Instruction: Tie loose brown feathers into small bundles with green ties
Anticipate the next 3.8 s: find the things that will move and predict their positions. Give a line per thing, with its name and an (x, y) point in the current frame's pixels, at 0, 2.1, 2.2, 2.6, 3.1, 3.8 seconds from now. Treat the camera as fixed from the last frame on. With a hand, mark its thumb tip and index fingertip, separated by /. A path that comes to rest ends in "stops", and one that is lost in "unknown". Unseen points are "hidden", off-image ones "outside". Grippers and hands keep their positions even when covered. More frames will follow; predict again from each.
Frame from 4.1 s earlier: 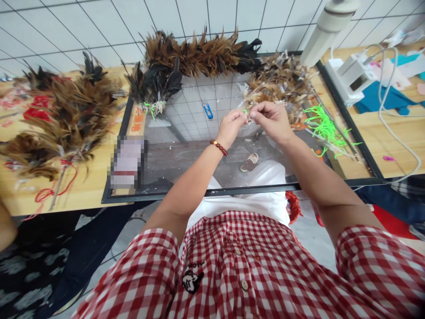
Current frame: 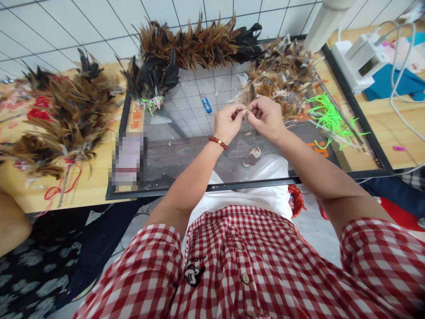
brown feather bundle with green tie: (248, 100) (240, 103) (241, 102) (239, 100) (239, 103) (229, 107)
right hand: (240, 113)/(247, 113) (244, 112)/(242, 115) (244, 112)/(242, 115) (243, 112)/(243, 115) (241, 116)/(244, 122) (243, 124)/(243, 130)

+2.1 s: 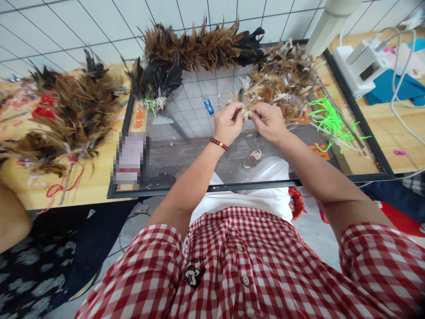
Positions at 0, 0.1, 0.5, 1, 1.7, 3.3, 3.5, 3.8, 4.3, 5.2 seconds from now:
brown feather bundle with green tie: (243, 105) (243, 104) (242, 102) (241, 105) (231, 109) (187, 84) (160, 91) (161, 82) (173, 104) (192, 83)
right hand: (246, 114)/(244, 117) (247, 113)/(244, 116) (246, 114)/(245, 117) (244, 117)/(246, 123) (245, 126)/(245, 132) unknown

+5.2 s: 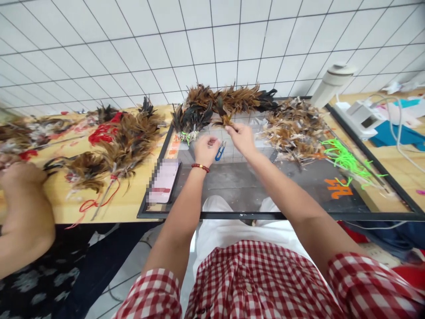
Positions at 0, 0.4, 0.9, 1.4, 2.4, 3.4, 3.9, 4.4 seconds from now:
brown feather bundle with green tie: (224, 122) (245, 132) (239, 153) (252, 138) (256, 126) (256, 161) (284, 155) (248, 152)
blue thread snips: (220, 152) (215, 146) (208, 145) (181, 118) (177, 124) (179, 129) (210, 147) (220, 147)
left hand: (222, 141)/(219, 142) (215, 151)/(212, 150) (206, 149)/(205, 148) (182, 127)/(182, 116) (174, 123)/(174, 114) (171, 128)/(175, 120) (205, 144)/(210, 140) (219, 143)/(222, 138)
right hand: (226, 130)/(225, 136) (255, 138)/(254, 139) (243, 160)/(238, 154) (257, 148)/(251, 143) (261, 133)/(256, 129) (264, 170)/(257, 170) (293, 163)/(285, 158) (256, 163)/(249, 160)

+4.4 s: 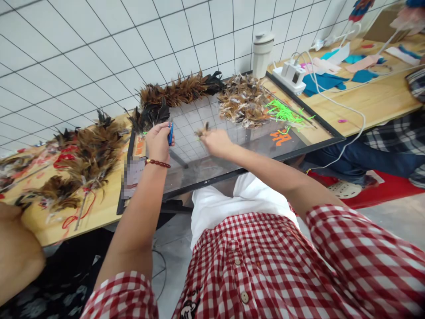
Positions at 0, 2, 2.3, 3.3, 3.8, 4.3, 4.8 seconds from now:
brown feather bundle with green tie: (202, 132) (266, 147) (328, 163) (287, 144) (274, 146) (259, 148) (147, 141)
blue thread snips: (171, 133) (184, 133) (182, 132) (170, 126) (145, 110) (121, 110) (145, 239)
left hand: (170, 130)/(171, 125) (183, 131)/(183, 128) (182, 131)/(182, 128) (164, 126)/(163, 122) (139, 112)/(140, 109) (113, 110)/(112, 108) (139, 239)/(136, 236)
right hand: (211, 140)/(207, 140) (272, 163)/(262, 157) (325, 172)/(323, 173) (281, 158)/(271, 149) unknown

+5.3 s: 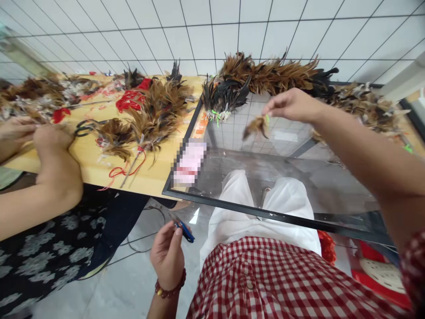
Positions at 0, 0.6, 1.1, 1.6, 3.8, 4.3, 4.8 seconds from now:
brown feather bundle with green tie: (257, 127) (250, 124) (254, 187) (233, 191) (251, 160) (363, 193) (360, 160)
blue thread snips: (183, 229) (176, 239) (169, 265) (164, 289) (234, 151) (246, 130) (238, 121)
left hand: (180, 230)/(174, 224) (175, 243)/(166, 235) (163, 269)/(152, 260) (159, 293)/(145, 288) (230, 150)/(225, 137) (249, 126)/(249, 123) (237, 120)/(239, 116)
right hand: (267, 117)/(261, 117) (264, 122)/(257, 122) (250, 178)/(247, 185) (242, 182)/(234, 188) (273, 179)/(265, 175) (381, 230)/(354, 209) (333, 190)/(310, 179)

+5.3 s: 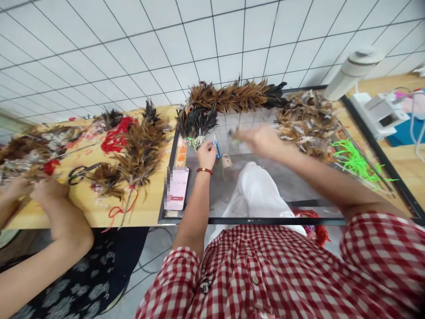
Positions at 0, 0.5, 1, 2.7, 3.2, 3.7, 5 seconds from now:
brown feather bundle with green tie: (235, 135) (246, 108) (217, 135) stops
blue thread snips: (216, 150) (217, 150) (218, 151) hidden (285, 192) (255, 137) hidden
right hand: (247, 142)/(240, 140) (254, 113)/(252, 109) (247, 149)/(246, 143) unknown

